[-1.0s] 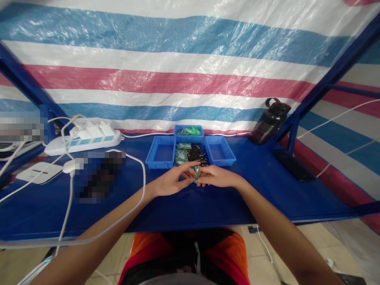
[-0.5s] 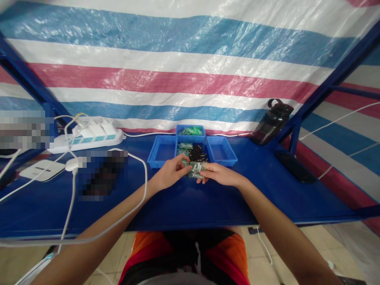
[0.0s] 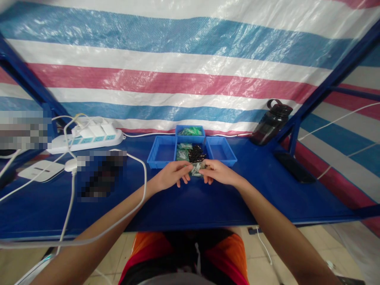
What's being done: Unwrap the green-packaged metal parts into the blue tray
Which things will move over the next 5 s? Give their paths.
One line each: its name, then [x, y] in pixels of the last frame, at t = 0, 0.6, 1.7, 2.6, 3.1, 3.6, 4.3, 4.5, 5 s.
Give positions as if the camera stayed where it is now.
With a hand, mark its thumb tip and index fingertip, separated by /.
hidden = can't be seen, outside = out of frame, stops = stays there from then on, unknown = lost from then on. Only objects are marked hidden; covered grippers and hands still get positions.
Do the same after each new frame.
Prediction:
green plastic packet: [197, 169] [196, 167] [189, 135] hidden hidden hidden hidden hidden hidden
green plastic packet: hidden hidden [182, 163] [196, 168] [193, 173] [193, 171] [194, 168] [194, 167] [194, 176]
left hand: [194, 167]/[193, 173] [191, 167]/[191, 163] [187, 178]/[186, 179] [192, 161]/[192, 174] [192, 172]/[189, 179] [198, 181]/[194, 176] [195, 175]/[191, 175] [195, 174]/[191, 174] [196, 182]/[189, 190]
right hand: [199, 172]/[202, 173] [209, 167]/[201, 167] [190, 143]/[190, 139] [197, 170]/[192, 169] [196, 179]/[191, 162] [196, 175]/[193, 166] [197, 175]/[197, 171] [198, 173]/[200, 176] [196, 182]/[200, 185]

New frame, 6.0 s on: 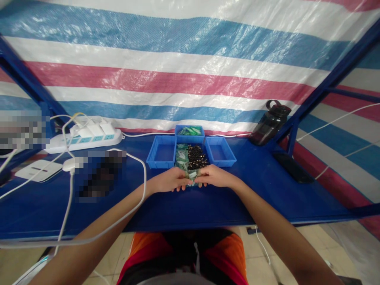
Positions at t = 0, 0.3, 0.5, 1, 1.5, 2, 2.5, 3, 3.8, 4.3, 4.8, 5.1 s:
green plastic packet: [192, 177] [192, 176] [192, 176] [192, 175] [192, 175] [193, 175] [194, 171] [196, 168] [192, 168] [194, 163] [194, 165] [195, 167]
left hand: [195, 182]/[186, 190] [194, 183]/[186, 191] [193, 182]/[186, 190] [193, 181]/[185, 190] [192, 180]/[185, 189] [192, 181]/[184, 190] [194, 175]/[187, 182] [193, 171]/[193, 177] [194, 170]/[191, 169] [193, 167]/[191, 159] [193, 168]/[188, 170] [195, 173]/[195, 176]
right hand: [195, 181]/[199, 186] [196, 186]/[201, 183] [196, 184]/[200, 184] [196, 181]/[199, 185] [196, 181]/[199, 185] [195, 181]/[200, 187] [196, 177]/[201, 183] [198, 173]/[200, 172] [192, 178]/[195, 173] [195, 171]/[194, 171] [197, 169]/[204, 169] [193, 176]/[197, 174]

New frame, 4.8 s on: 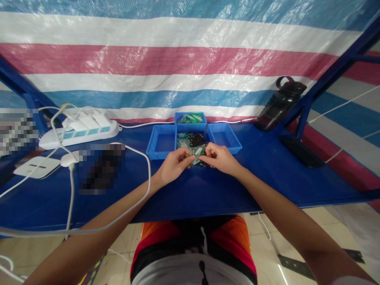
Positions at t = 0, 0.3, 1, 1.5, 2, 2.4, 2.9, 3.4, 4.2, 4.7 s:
left hand: [196, 158]/[191, 161] [198, 163]/[199, 166] [197, 158]/[193, 162] [195, 152]/[193, 159] [197, 161]/[193, 162] [197, 163]/[201, 160] [194, 156]/[192, 164] [193, 151]/[192, 143] [196, 155]/[195, 155] [192, 150]/[194, 152]
right hand: [200, 158]/[207, 158] [196, 167]/[201, 164] [199, 162]/[202, 160] [203, 161]/[204, 157] [196, 167]/[200, 164] [200, 159]/[201, 163] [203, 156]/[204, 159] [206, 153]/[203, 155] [200, 159]/[199, 160] [207, 153]/[201, 152]

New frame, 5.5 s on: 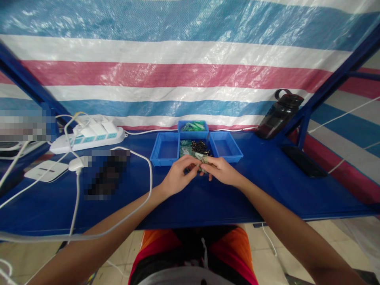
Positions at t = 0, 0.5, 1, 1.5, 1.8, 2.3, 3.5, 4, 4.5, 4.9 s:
green plastic packet: [201, 160] [196, 159] [194, 127] hidden hidden hidden hidden hidden hidden hidden
green plastic packet: hidden hidden hidden [185, 155] [186, 155] [187, 153] [199, 188] [198, 184] [196, 177] [197, 174]
left hand: [197, 167]/[201, 164] [191, 161]/[188, 170] [186, 171]/[186, 161] [186, 168]/[187, 162] [185, 165]/[184, 164] [184, 160]/[185, 157] [198, 184]/[193, 186] [194, 182]/[189, 184] [191, 179]/[187, 180] [195, 177]/[189, 181]
right hand: [201, 166]/[198, 168] [200, 159]/[201, 163] [197, 126]/[199, 128] [209, 152]/[202, 148] [215, 152]/[209, 150] [214, 154]/[209, 154] [210, 165]/[206, 164] [206, 187]/[200, 185] [206, 188]/[194, 176] [204, 184]/[197, 176]

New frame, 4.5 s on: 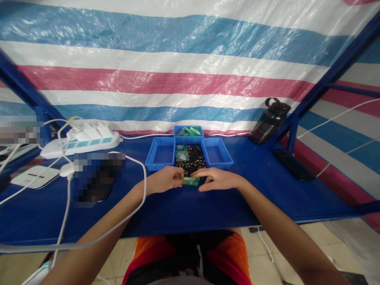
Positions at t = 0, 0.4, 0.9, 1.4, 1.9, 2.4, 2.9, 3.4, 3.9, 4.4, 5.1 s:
green plastic packet: [191, 181] [192, 178] [193, 177] [193, 179] [195, 177] [194, 177] [194, 173] [191, 173] [199, 180] [196, 182] [195, 179]
left hand: [186, 183]/[182, 184] [189, 181]/[184, 185] [193, 185]/[186, 185] [193, 180]/[186, 186] [194, 177]/[189, 184] [195, 177]/[191, 181] [194, 173]/[190, 178] [196, 176]/[190, 179] [198, 181]/[196, 188] [194, 183]/[187, 188] [192, 169]/[188, 188]
right hand: [200, 192]/[189, 180] [199, 188]/[192, 180] [198, 187]/[191, 175] [197, 183]/[191, 177] [197, 178]/[197, 177] [196, 176]/[198, 179] [197, 176]/[201, 178] [195, 174]/[203, 181] [196, 185]/[196, 185] [196, 185]/[201, 188] [197, 181]/[202, 182]

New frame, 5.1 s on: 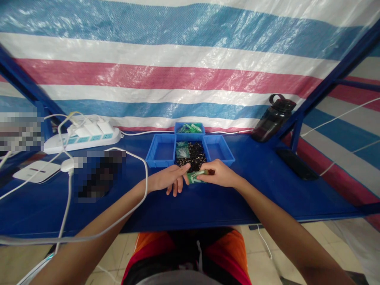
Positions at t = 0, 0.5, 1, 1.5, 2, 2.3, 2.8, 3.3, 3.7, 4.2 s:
left hand: [192, 166]/[188, 186] [192, 173]/[188, 172] [199, 185]/[196, 185] [193, 172]/[189, 174] [194, 172]/[190, 177] [192, 170]/[189, 173] [194, 177]/[193, 172] [194, 184]/[189, 181] [197, 180]/[195, 166] [196, 182]/[201, 173]
right hand: [197, 179]/[203, 180] [197, 184]/[198, 175] [193, 180]/[196, 185] [196, 180]/[199, 184] [197, 181]/[199, 178] [197, 183]/[200, 176] [197, 178]/[197, 176] [197, 183]/[194, 183] [198, 179]/[196, 180] [198, 173]/[200, 175]

